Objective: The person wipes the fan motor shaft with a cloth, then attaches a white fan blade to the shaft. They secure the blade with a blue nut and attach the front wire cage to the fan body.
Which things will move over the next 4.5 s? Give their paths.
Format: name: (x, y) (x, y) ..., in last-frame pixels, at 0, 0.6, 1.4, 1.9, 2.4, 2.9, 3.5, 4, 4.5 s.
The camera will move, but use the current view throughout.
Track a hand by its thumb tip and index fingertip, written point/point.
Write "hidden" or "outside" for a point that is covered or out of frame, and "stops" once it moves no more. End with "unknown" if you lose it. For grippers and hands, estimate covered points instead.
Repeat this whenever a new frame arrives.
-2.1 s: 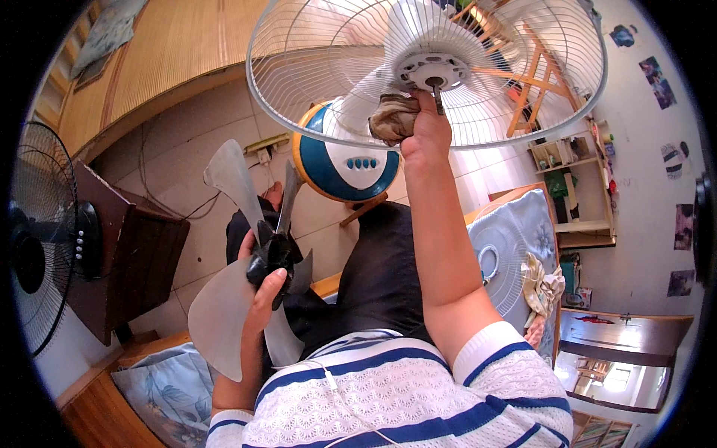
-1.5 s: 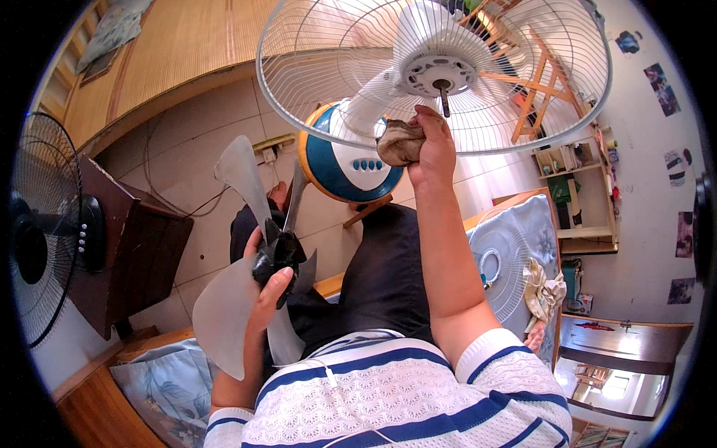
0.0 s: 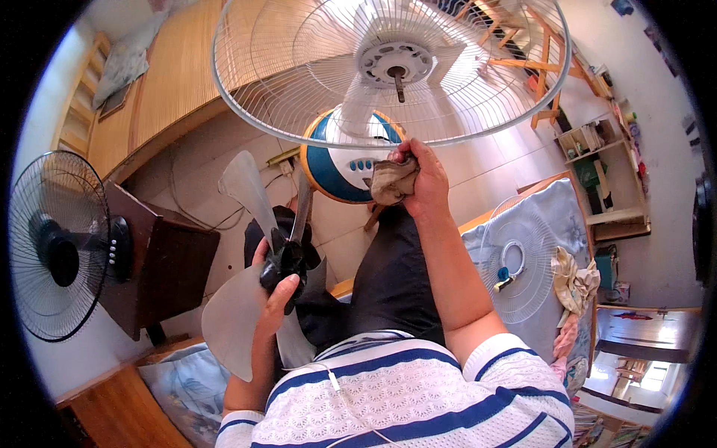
five-blade fan propeller with black hub: (285, 263) (286, 265) (279, 266) (278, 267) (281, 258) (281, 258) (264, 262) (279, 254) (325, 244)
crumpled brown cloth: (393, 181) (401, 189) (372, 203) (401, 195) (428, 188) (472, 254) (470, 284) stops
left hand: (296, 279)/(272, 237) (298, 280)/(274, 237) (289, 276)/(263, 241) (289, 277)/(262, 239) (286, 266)/(266, 232) (275, 269)/(263, 228) (243, 259)/(257, 245) (249, 238)/(270, 233) (298, 218)/(329, 216)
right hand: (415, 143)/(403, 147) (410, 154)/(404, 155) (377, 174)/(372, 172) (388, 178)/(385, 153) (441, 172)/(424, 170) (465, 241)/(470, 238) (457, 258)/(460, 249) (499, 266)/(504, 258) (380, 271)/(374, 240)

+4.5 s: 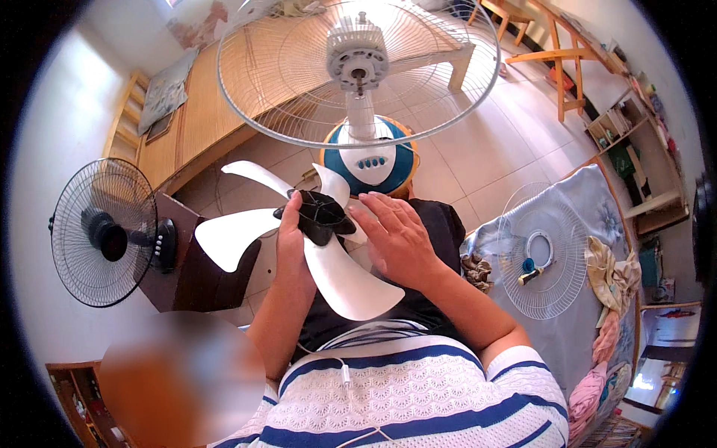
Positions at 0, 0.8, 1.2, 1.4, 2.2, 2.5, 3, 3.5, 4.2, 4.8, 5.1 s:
five-blade fan propeller with black hub: (318, 217) (345, 196) (345, 207) (344, 209) (360, 202) (367, 174) (363, 156) (357, 154) (334, 158) (318, 169) (326, 157)
left hand: (295, 195)/(320, 194) (332, 210)/(343, 195) (331, 210)/(346, 204) (328, 214)/(345, 210) (327, 198)/(342, 196) (335, 161)/(362, 162) (320, 164)/(350, 153) (334, 172)/(358, 157) (317, 160)/(334, 161) (302, 166)/(314, 171) (308, 155)/(324, 160)
right hand: (370, 243)/(356, 210) (381, 212)/(369, 186) (393, 213)/(385, 180) (390, 121)/(381, 129) (431, 175)/(410, 155) (429, 179)/(413, 147) (410, 162)/(408, 141) (405, 166)/(401, 145) (457, 159)/(453, 153) (363, 137)/(360, 120) (363, 135)/(364, 116)

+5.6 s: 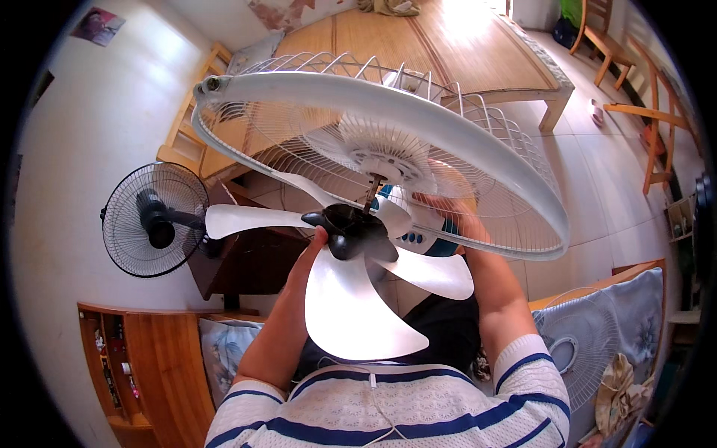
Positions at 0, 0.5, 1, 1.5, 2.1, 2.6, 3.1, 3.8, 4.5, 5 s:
five-blade fan propeller with black hub: (353, 233) (360, 230) (362, 227) (360, 231) (361, 226) (367, 225) (369, 234) (361, 223) (370, 208) (358, 191)
left hand: (317, 225)/(352, 220) (318, 224)/(357, 212) (326, 228)/(361, 221) (324, 235)/(363, 236) (327, 225)/(365, 223) (336, 212)/(373, 207) (328, 220)/(363, 211) (299, 237)/(328, 216) (313, 204)/(346, 195) (317, 201)/(342, 195)
right hand: (410, 205)/(417, 183) (410, 192)/(418, 167) (442, 180)/(442, 152) (451, 173)/(449, 141) (455, 164)/(444, 127) (459, 101)/(432, 89) (415, 76)/(391, 85) (415, 81)/(394, 87) (405, 83)/(388, 86) (414, 83)/(394, 84)

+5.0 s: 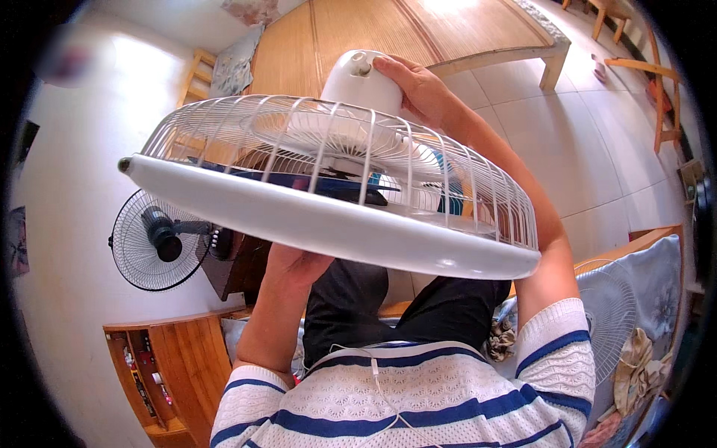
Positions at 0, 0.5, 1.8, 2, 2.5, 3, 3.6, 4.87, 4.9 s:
blue blade nut: hidden hidden (559, 338) (568, 337) (407, 293) (332, 247) (327, 218) (330, 208) (328, 210)
white and teal fan body with rear cage: (347, 148) (361, 143) (361, 143) (361, 143) (361, 143) (361, 143) (361, 143) (342, 141) (338, 144)
left hand: (296, 201)/(323, 189) (307, 183)/(355, 182) (329, 259)/(345, 252) (340, 264)/(354, 256) (388, 286)/(419, 277) (308, 241)/(336, 222) (345, 232)/(316, 199) stops
right hand: (377, 61)/(360, 65) (447, 47)/(420, 53) (556, 341)/(564, 343) (563, 335)/(570, 337) (401, 306)/(408, 284) (401, 305)/(401, 287) (525, 142)/(513, 143) (360, 45)/(353, 54) (360, 44)/(351, 55)

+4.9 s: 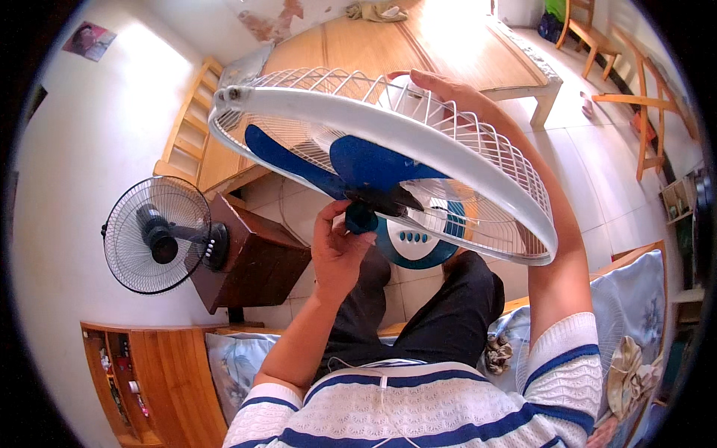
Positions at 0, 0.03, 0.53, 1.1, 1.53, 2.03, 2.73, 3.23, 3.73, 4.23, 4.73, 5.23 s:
left hand: (374, 237)/(347, 205) (373, 237)/(346, 205) (377, 232)/(348, 205) (369, 232)/(343, 208) (369, 225)/(341, 205) (368, 227)/(340, 203) (362, 214)/(349, 200) (367, 217)/(352, 205) (374, 216)/(350, 199) (378, 213)/(364, 200) (371, 212)/(362, 208) (358, 201)/(376, 220)
right hand: (406, 73)/(388, 80) (407, 72)/(387, 81) (405, 77)/(389, 83) (404, 78)/(388, 84) (405, 78)/(388, 83) (400, 79)/(388, 83) (418, 74)/(404, 77) unknown

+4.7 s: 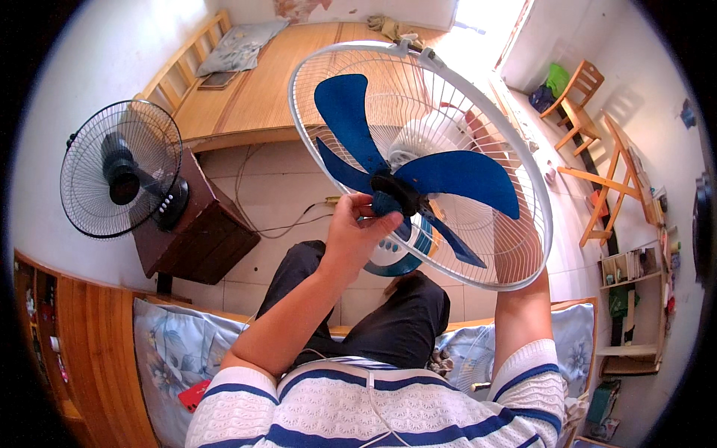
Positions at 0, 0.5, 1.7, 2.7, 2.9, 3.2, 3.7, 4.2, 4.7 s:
five-blade fan propeller with black hub: (395, 193) (395, 192) (409, 195) (423, 203) stops
blue blade nut: (385, 204) (385, 204) (399, 206) (423, 218) stops
left hand: (389, 206)/(376, 201) (381, 193)/(383, 216) (375, 201)/(374, 198) (378, 183)/(380, 180) stops

